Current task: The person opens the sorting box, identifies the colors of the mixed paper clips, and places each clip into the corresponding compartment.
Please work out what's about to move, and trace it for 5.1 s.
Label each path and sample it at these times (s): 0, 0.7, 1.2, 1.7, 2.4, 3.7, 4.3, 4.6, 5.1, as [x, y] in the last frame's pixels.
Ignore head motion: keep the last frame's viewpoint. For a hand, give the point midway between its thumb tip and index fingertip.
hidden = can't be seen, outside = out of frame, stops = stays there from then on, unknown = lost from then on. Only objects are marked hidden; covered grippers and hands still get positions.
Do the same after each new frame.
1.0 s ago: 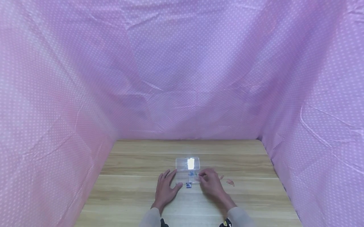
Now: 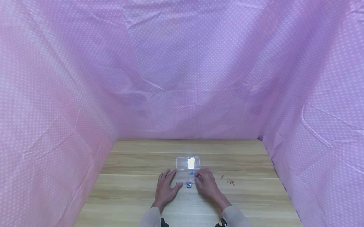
right hand: [193, 180] [195, 178] [197, 176] [206, 176] [219, 176] [229, 180] [229, 182] [229, 182] [231, 179]

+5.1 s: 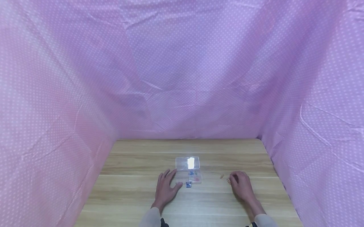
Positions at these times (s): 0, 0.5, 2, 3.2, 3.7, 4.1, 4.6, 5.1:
pink paper clip: [230, 177] [229, 173] [201, 175] [194, 177] hidden hidden hidden hidden
right hand: [230, 178] [229, 176] [201, 179] [192, 181] [192, 180] [191, 180] [195, 179] [205, 178]

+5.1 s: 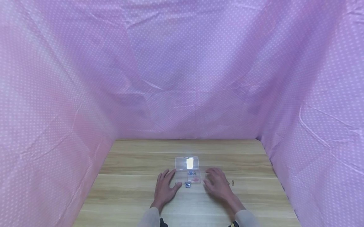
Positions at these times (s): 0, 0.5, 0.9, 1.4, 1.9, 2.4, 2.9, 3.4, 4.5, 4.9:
red paper clip: [221, 177] [221, 177] [221, 177] [221, 177] [221, 176] [221, 176] [221, 176] [220, 176] [211, 172] [204, 170]
right hand: [204, 178] [214, 178] [220, 177] [220, 177] [220, 179] [220, 179] [220, 179] [220, 179] [211, 175] [204, 174]

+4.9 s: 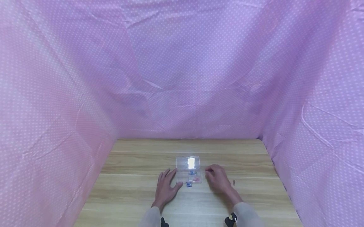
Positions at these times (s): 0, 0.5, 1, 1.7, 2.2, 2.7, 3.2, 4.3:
red paper clip: [205, 170] [196, 170] [188, 171] [186, 172] stops
right hand: [205, 174] [196, 174] [187, 173] [185, 174] [185, 174] [185, 172] [191, 172] [208, 175]

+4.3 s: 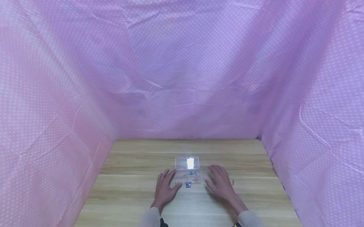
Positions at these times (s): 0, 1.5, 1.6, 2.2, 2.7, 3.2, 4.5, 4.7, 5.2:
red paper clip: [233, 182] [233, 182] [233, 182] [233, 182] [233, 181] [233, 182] [225, 179] [221, 177] [212, 174]
right hand: [207, 175] [232, 181] [232, 182] [232, 183] [232, 184] [233, 184] [225, 181] [222, 179] [213, 178]

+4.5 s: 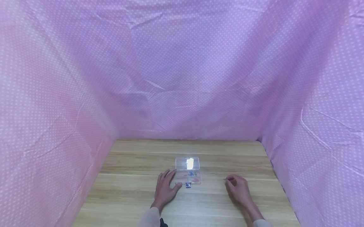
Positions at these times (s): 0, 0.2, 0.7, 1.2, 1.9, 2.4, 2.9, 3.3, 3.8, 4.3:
red paper clip: [225, 180] [222, 178] [213, 175] [203, 174] [192, 172] [187, 171] [185, 172] stops
right hand: [226, 182] [222, 181] [213, 179] [204, 177] [192, 176] [187, 175] [185, 174] [184, 174] [183, 174] [186, 173]

